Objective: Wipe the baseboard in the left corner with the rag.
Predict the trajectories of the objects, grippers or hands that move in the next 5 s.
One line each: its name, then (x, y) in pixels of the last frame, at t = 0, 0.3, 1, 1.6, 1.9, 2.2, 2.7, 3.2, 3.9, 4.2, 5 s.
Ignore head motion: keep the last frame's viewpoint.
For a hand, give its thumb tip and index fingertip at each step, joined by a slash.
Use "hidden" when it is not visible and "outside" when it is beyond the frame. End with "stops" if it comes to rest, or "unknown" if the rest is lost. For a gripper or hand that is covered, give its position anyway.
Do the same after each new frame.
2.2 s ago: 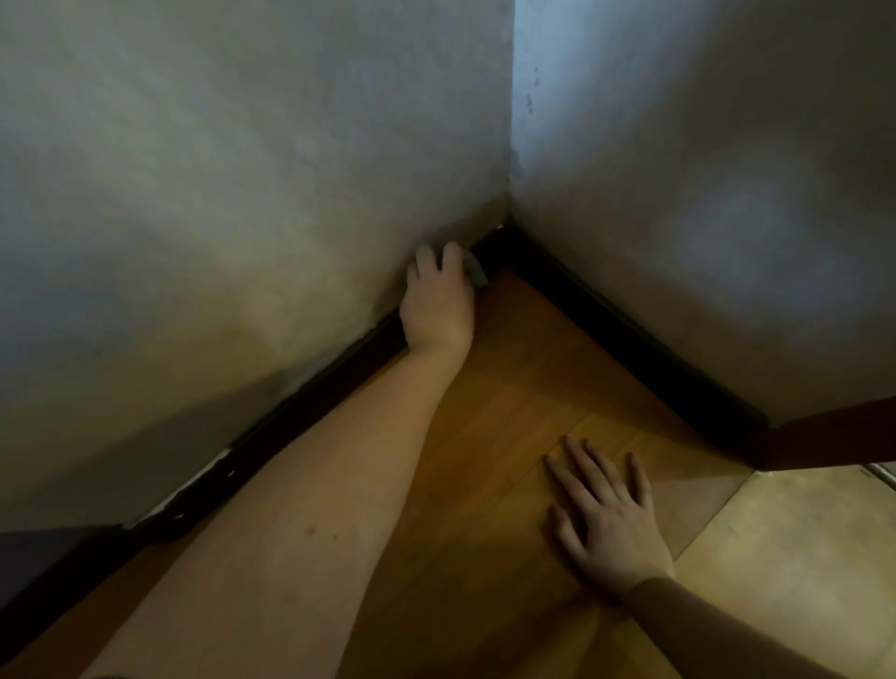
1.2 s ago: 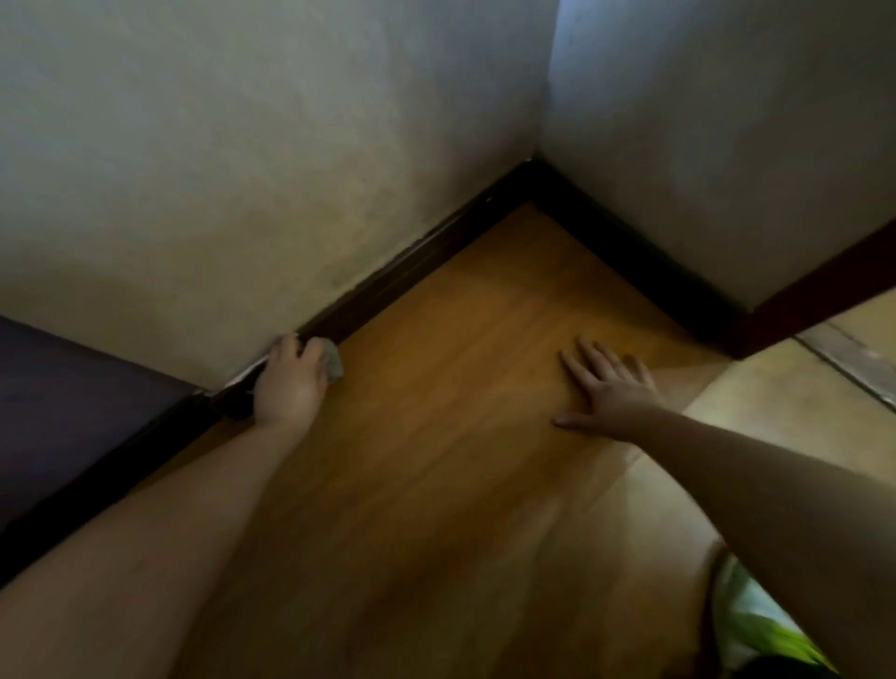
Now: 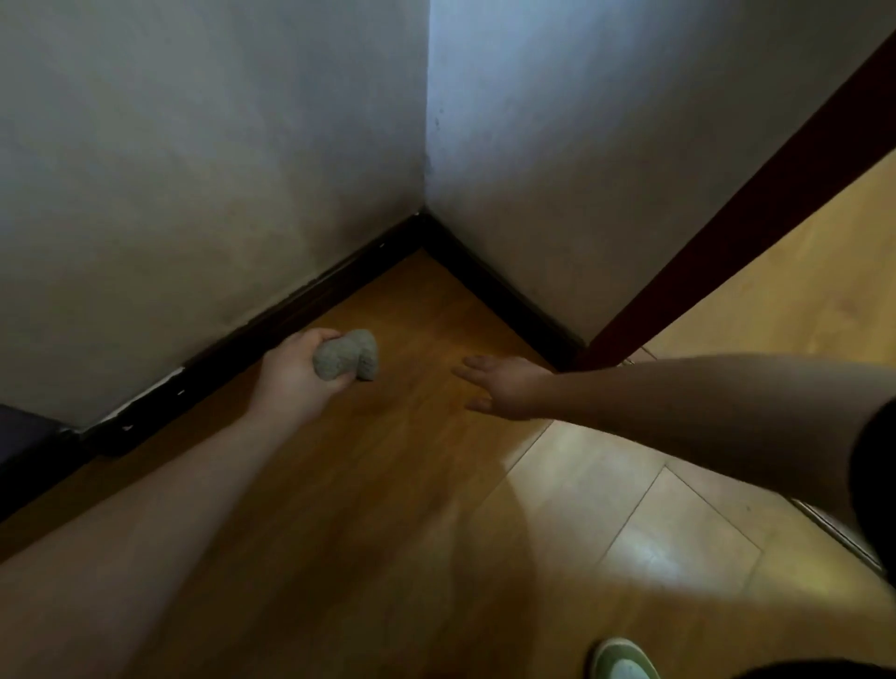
gray knitted rag: (346, 356) (374, 344) (371, 324) (397, 315) (411, 319) (414, 310) (417, 250) (442, 272) (492, 319) (479, 321) (560, 382)
left hand: (356, 370)/(336, 335) (385, 358)/(361, 322) (385, 335)/(356, 312) (404, 331)/(386, 302) (419, 335)/(402, 315) (424, 322)/(405, 307) (418, 264)/(403, 255) (447, 293)/(435, 273) (498, 336)/(484, 317) (490, 337)/(469, 316) (564, 395)/(552, 375)
right hand: (463, 404)/(451, 362) (483, 424)/(482, 378) (485, 426)/(480, 387) (487, 430)/(480, 391) (487, 426)/(480, 387) (488, 423)/(481, 384) (491, 422)/(481, 387) (488, 425)/(479, 389) (491, 426)/(479, 385) (550, 474)/(559, 419) (562, 474)/(563, 432)

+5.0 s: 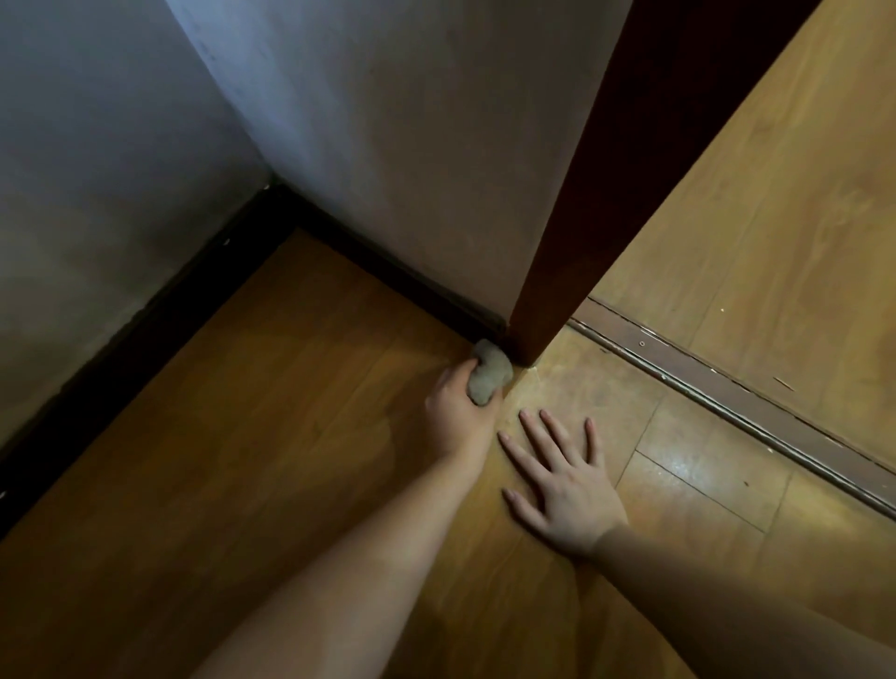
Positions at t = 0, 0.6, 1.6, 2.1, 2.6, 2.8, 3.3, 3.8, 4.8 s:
gray knitted rag: (489, 372) (311, 280) (372, 279) (460, 342) (368, 301) (298, 256) (291, 204) (417, 292) (462, 392)
left hand: (495, 389)/(477, 365) (321, 303)/(296, 262) (389, 291)/(365, 264) (475, 350)/(457, 327) (380, 321)/(363, 283) (313, 269)/(290, 237) (292, 218)/(279, 185) (428, 312)/(414, 280) (474, 417)/(463, 368)
right hand: (506, 490)/(505, 431) (513, 487)/(510, 436) (513, 486)/(510, 432) (512, 485)/(508, 432) (514, 485)/(509, 432) (516, 486)/(511, 432) (517, 483)/(511, 431) (513, 483)/(508, 430) (519, 469)/(514, 415)

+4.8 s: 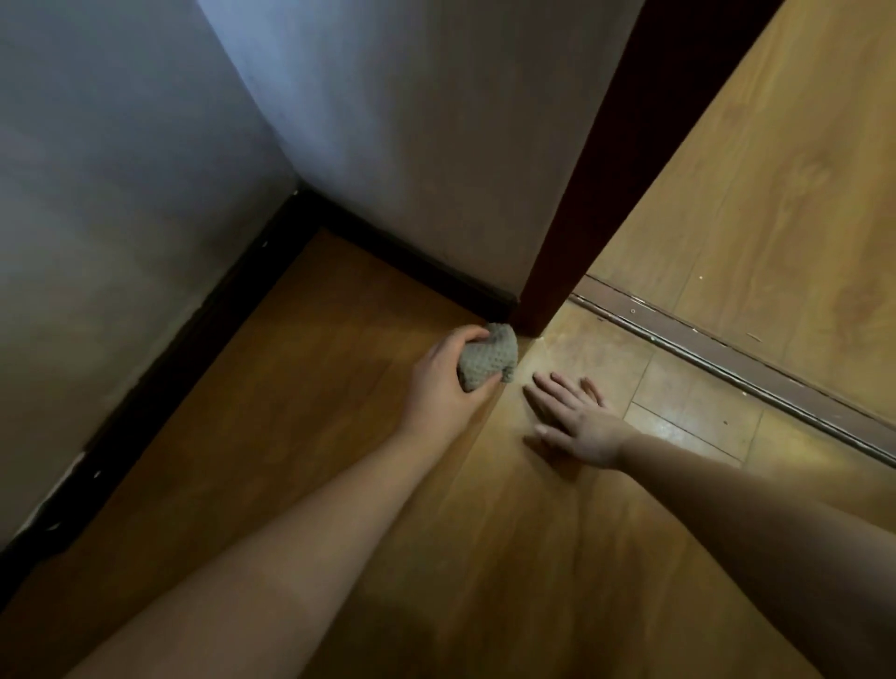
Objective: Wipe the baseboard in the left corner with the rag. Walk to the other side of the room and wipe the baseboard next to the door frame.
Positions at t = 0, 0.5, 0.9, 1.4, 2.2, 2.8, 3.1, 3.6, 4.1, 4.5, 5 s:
gray knitted rag: (487, 357) outside hidden hidden hidden hidden hidden hidden hidden hidden hidden
right hand: (535, 422)/(527, 379) outside unknown

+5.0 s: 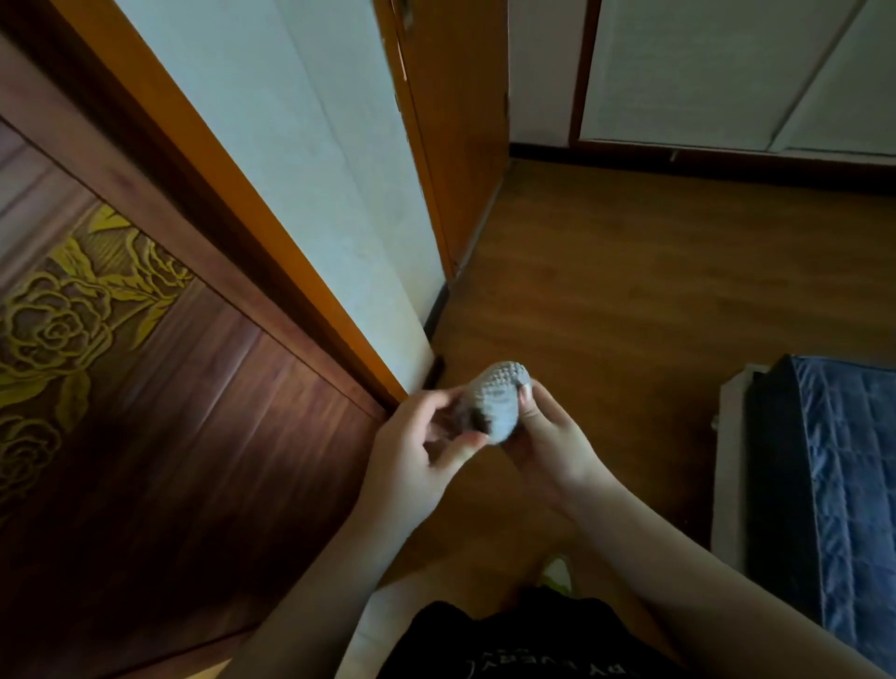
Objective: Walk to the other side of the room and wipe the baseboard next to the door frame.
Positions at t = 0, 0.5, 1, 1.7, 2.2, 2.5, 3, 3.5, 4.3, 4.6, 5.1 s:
gray knitted rag: (494, 400) (448, 388) (383, 359) (370, 337) (453, 294) (475, 299) (470, 378) (451, 397) (434, 405) (435, 401) (451, 362)
left hand: (484, 427)/(469, 393) (432, 392)/(439, 356) (394, 379)/(387, 333) (350, 349)/(358, 308) (396, 306)/(399, 284) (409, 336)/(416, 318) (419, 422)/(424, 400) (443, 439)/(440, 415) (444, 460)/(436, 436) stops
right hand: (516, 387)/(488, 382) (447, 406)/(432, 398) (370, 341)/(381, 332) (340, 354)/(369, 312) (439, 307)/(452, 284) (466, 314)/(472, 289) (466, 389)/(470, 370) (448, 404)/(451, 392) (434, 410)/(434, 399) (437, 405)/(434, 393) (450, 366)/(454, 357)

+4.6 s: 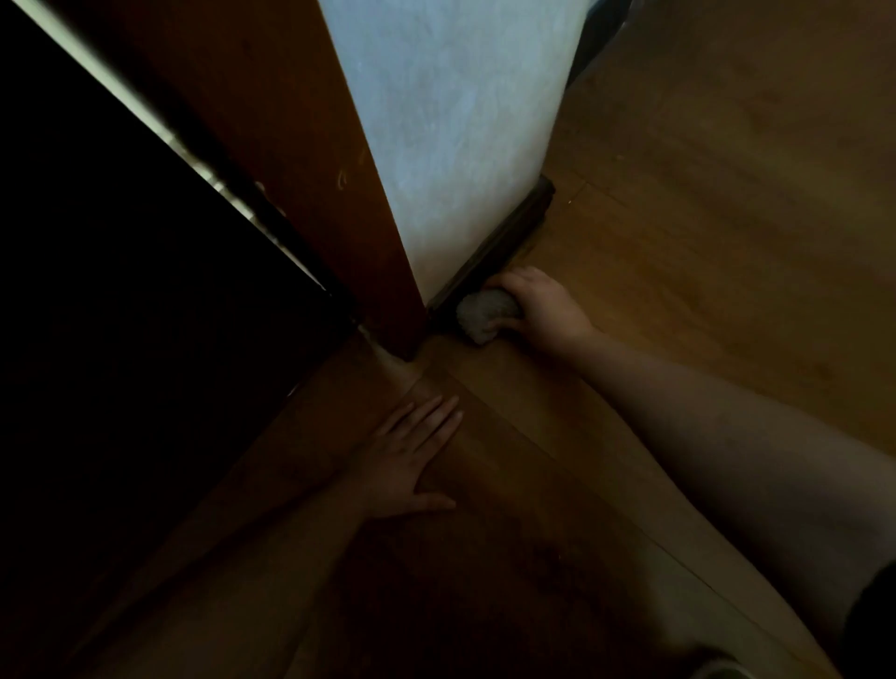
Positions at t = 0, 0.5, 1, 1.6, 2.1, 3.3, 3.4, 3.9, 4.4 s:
gray knitted rag: (486, 314) (572, 218) (498, 317) (527, 257) (588, 191) (545, 203) (574, 175) (645, 242) (684, 227)
left hand: (457, 495)/(453, 409) (458, 493)/(457, 406) (456, 494)/(457, 409) (455, 493)/(455, 406) (455, 494)/(458, 407) (455, 494)/(454, 408) (456, 495)/(457, 409) (459, 506)/(455, 417) (578, 362)/(570, 248)
right hand: (487, 329)/(490, 290) (565, 228)/(584, 205) (488, 336)/(499, 296) (524, 275)/(525, 232) (576, 196)/(610, 170) (537, 223)/(538, 179) (565, 190)/(576, 146) (631, 239)/(662, 229) (671, 231)/(701, 215)

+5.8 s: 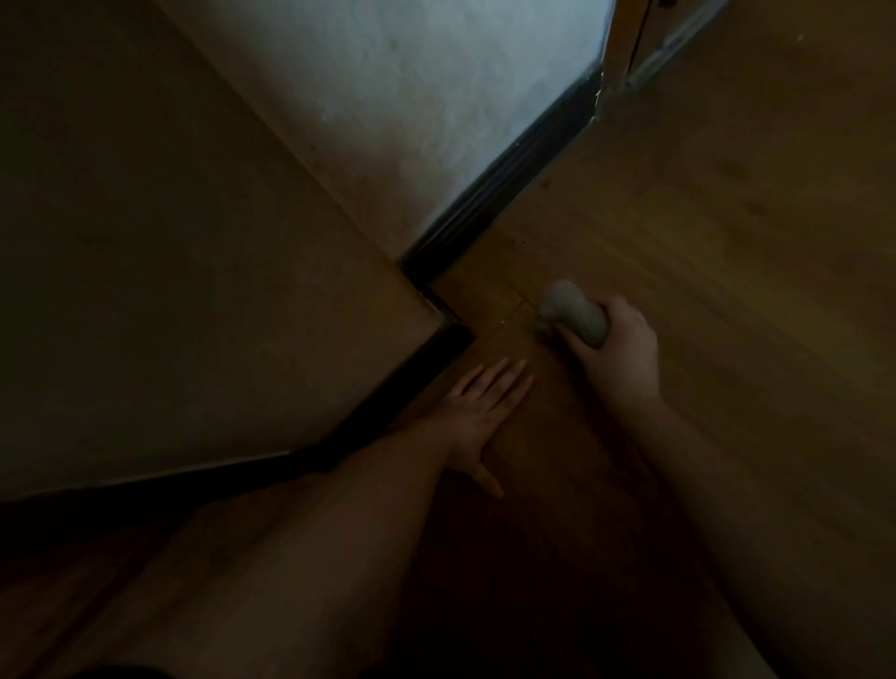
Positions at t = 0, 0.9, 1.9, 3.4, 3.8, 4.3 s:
gray knitted rag: (571, 312) (456, 273) (643, 81) (640, 50) (441, 255) (501, 173)
right hand: (556, 329)/(583, 305) (463, 282)/(457, 245) (636, 98)/(675, 69) (628, 64)/(664, 15) (435, 272)/(438, 232) (491, 193)/(510, 159)

